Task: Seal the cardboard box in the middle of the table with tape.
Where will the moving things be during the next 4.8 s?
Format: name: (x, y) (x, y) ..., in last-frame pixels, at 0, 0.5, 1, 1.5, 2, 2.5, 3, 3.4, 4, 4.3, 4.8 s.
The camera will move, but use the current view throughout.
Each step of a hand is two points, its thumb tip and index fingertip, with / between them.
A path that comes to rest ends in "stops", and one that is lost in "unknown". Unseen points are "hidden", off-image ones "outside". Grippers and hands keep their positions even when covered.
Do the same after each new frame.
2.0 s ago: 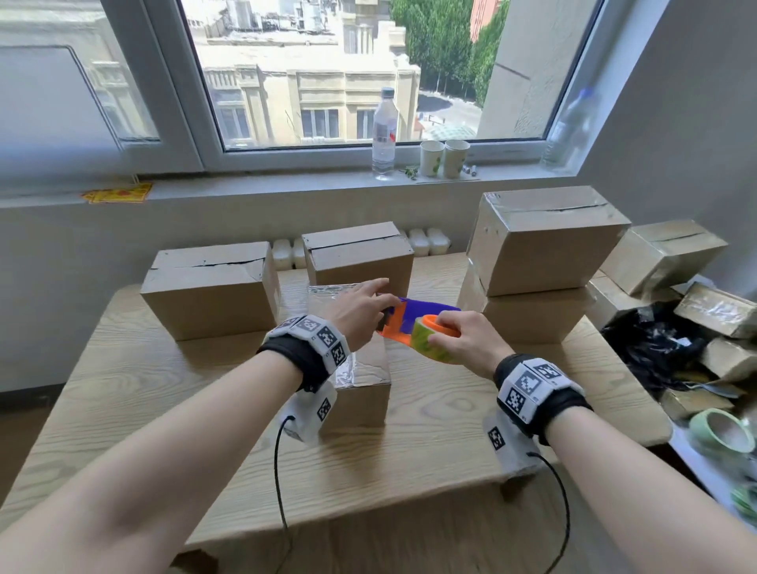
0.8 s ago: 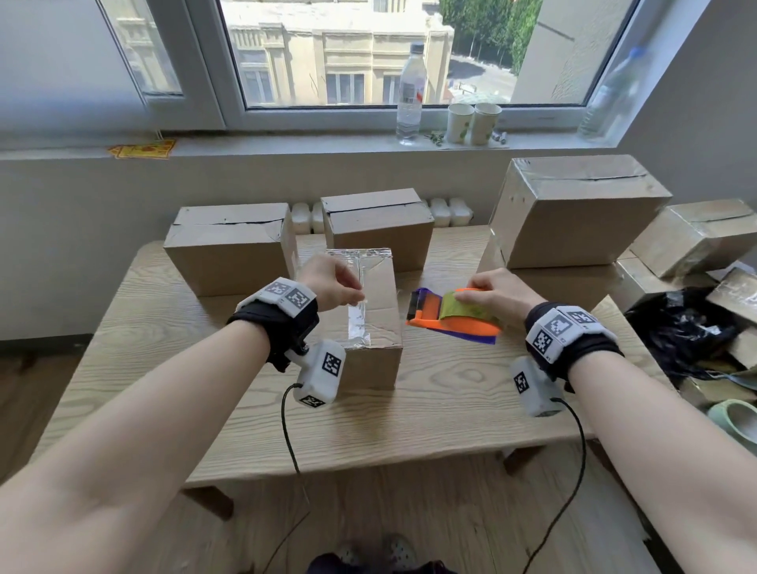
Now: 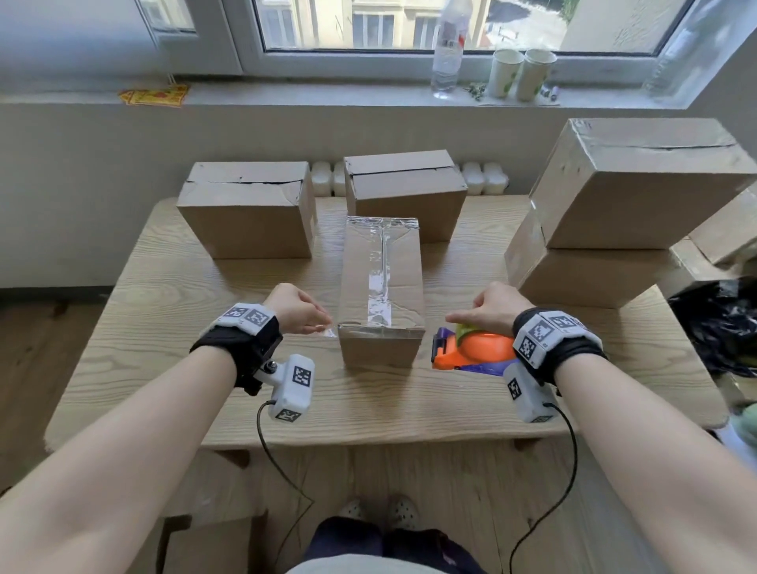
orange and blue tape dispenser: (473, 350) (473, 355) (470, 355) (474, 357) (492, 362) (534, 352) (516, 353) (504, 347) (513, 356) (514, 359) (501, 347)
left hand: (331, 323)/(324, 321) (353, 313)/(328, 325) (356, 317)/(332, 308) (419, 347)/(428, 314) (407, 350)/(423, 321) (426, 355)/(431, 328) (428, 359)/(441, 314) (425, 360)/(441, 315) stops
right hand: (445, 315)/(485, 320) (447, 322)/(485, 324) (443, 322)/(482, 330) (453, 321)/(488, 330) (477, 327)/(507, 347) (531, 332)/(547, 346) (508, 315)/(555, 329) (503, 315)/(544, 329) (508, 325)/(554, 338) (509, 327)/(556, 339) (503, 316)/(539, 333)

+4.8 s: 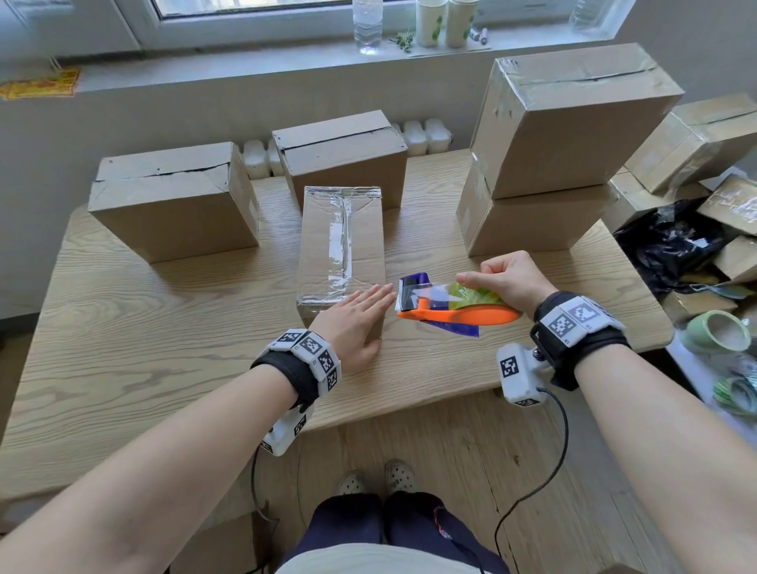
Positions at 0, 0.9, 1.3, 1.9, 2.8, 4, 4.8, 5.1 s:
orange and blue tape dispenser: (457, 307) (468, 313) (469, 315) (492, 324) (461, 317) (404, 326) (379, 338) (379, 338)
left hand: (382, 336)/(396, 285) (380, 338)/(396, 286) (381, 336)/(397, 284) (376, 339)/(396, 285) (372, 328)/(389, 281) (307, 318)/(292, 277) (303, 309)/(303, 282) (317, 301)/(306, 295)
right hand: (455, 275)/(490, 286) (459, 282)/(491, 296) (454, 277)/(488, 291) (464, 286)/(507, 294) (451, 310)/(469, 322) (423, 329)/(422, 312) (394, 311)/(385, 281) (369, 305)/(375, 291)

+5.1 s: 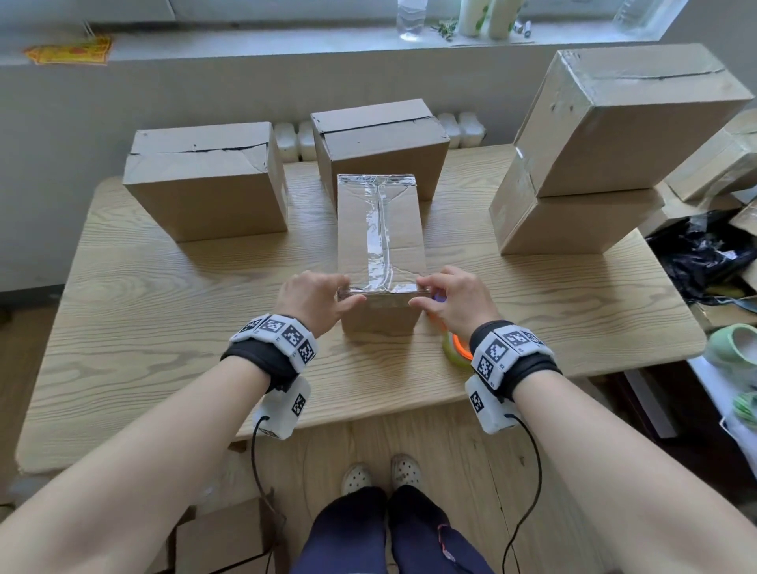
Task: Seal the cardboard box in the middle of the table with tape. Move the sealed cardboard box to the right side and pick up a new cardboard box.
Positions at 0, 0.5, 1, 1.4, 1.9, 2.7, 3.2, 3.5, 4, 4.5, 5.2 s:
brown cardboard box: (381, 252) (382, 252) (381, 251) (376, 249) (373, 247) (338, 261) (380, 237) (507, 252) (635, 295) (615, 279) (631, 271)
left hand: (361, 290)/(346, 283) (338, 295)/(345, 294) (348, 287)/(343, 286) (340, 283)/(335, 281) (340, 268)/(319, 235) (286, 271)/(240, 250) (310, 248)/(297, 218) (432, 248)/(433, 219) (583, 287)/(576, 247) (572, 275)/(564, 240) (456, 226)/(450, 191)
right hand: (411, 298)/(417, 283) (441, 300)/(417, 286) (418, 295)/(419, 281) (379, 327)/(364, 274) (359, 283)/(349, 249) (393, 239)/(399, 202) (457, 231)/(462, 193) (595, 265)/(616, 227) (740, 328)/(742, 290) (704, 304)/(707, 273) (587, 226)/(573, 197)

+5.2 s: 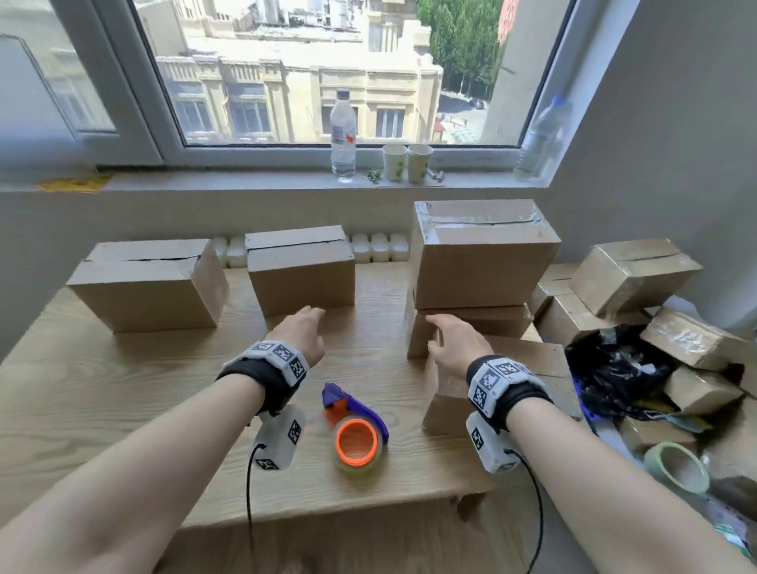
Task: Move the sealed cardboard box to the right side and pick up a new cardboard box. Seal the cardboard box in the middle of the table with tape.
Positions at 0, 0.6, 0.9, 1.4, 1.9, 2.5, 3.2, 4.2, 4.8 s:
orange and blue tape dispenser: (355, 430) (355, 430) (355, 430) (355, 430) (355, 430) (355, 430) (355, 418) (234, 315) (229, 306)
brown cardboard box: (300, 267) (300, 267) (296, 259) (282, 281) (224, 348) (212, 363) stops
left hand: (316, 332)/(320, 302) (248, 268)/(241, 260) (263, 271)/(255, 264) (237, 294)/(240, 278) (168, 361)/(166, 343) (203, 379)/(197, 337) (211, 377)/(215, 345) (201, 304)/(217, 300) (157, 298)/(180, 296)
right hand: (430, 338)/(425, 311) (322, 265)/(331, 247) (328, 259)/(344, 243) (321, 289)/(337, 269) (275, 355)/(288, 325) (299, 404)/(323, 381) (334, 441)/(345, 445) (220, 301)/(237, 312) (226, 295)/(233, 300)

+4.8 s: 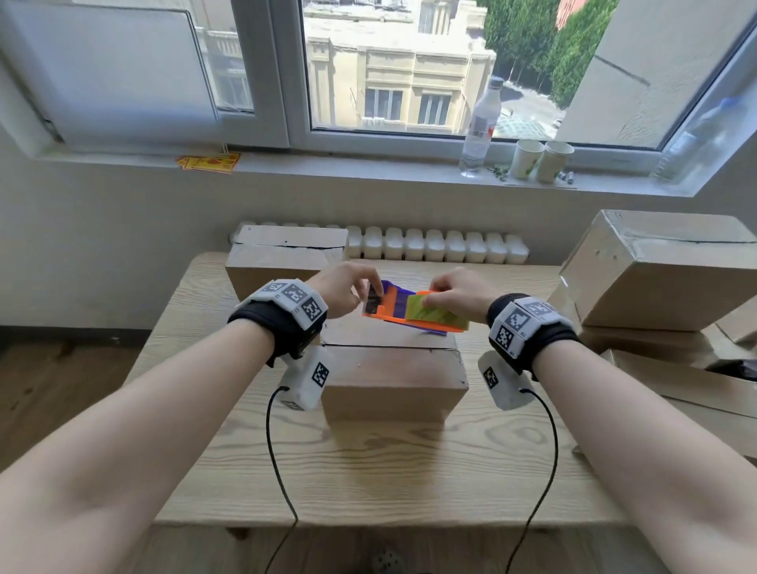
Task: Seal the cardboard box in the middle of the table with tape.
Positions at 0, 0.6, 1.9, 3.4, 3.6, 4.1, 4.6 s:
orange and blue tape dispenser: (414, 309) (438, 315) (506, 362) (482, 371) stops
left hand: (355, 296)/(380, 296) (356, 295)/(352, 290) (306, 347)/(307, 340) (316, 342)/(317, 337) (331, 321)/(322, 303) (401, 381)/(385, 334) (452, 385)/(441, 333)
right hand: (421, 298)/(426, 304) (441, 291)/(459, 304) (480, 331)/(510, 343) (454, 342)/(486, 351) (451, 341)/(485, 352) (453, 342)/(484, 356) (458, 341)/(482, 353)

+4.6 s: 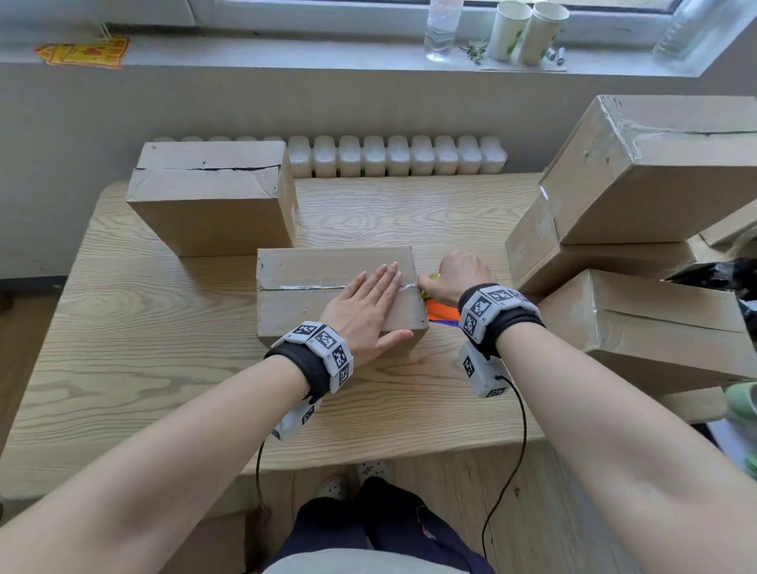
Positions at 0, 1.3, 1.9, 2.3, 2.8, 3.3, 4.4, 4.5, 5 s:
orange and blue tape dispenser: (442, 309) (500, 333) (511, 328) (490, 320) (478, 314) (487, 320) (467, 298) (453, 298) (406, 286)
brown cardboard box: (341, 298) (341, 298) (341, 298) (341, 298) (341, 298) (341, 298) (335, 272) (325, 266) (316, 289)
left hand: (413, 327)/(400, 268) (408, 336)/(417, 284) (414, 332)/(416, 281) (412, 332)/(418, 278) (411, 330)/(419, 279) (410, 332)/(419, 281) (308, 336)/(359, 325) (294, 330)/(349, 316) (358, 250)/(375, 244)
right hand: (421, 275)/(447, 286) (492, 288)/(507, 306) (499, 292)/(531, 310) (487, 282)/(531, 296) (479, 280)/(508, 297) (485, 288)/(502, 305) (478, 266)/(481, 276) (465, 265)/(466, 269) (397, 250)/(437, 266)

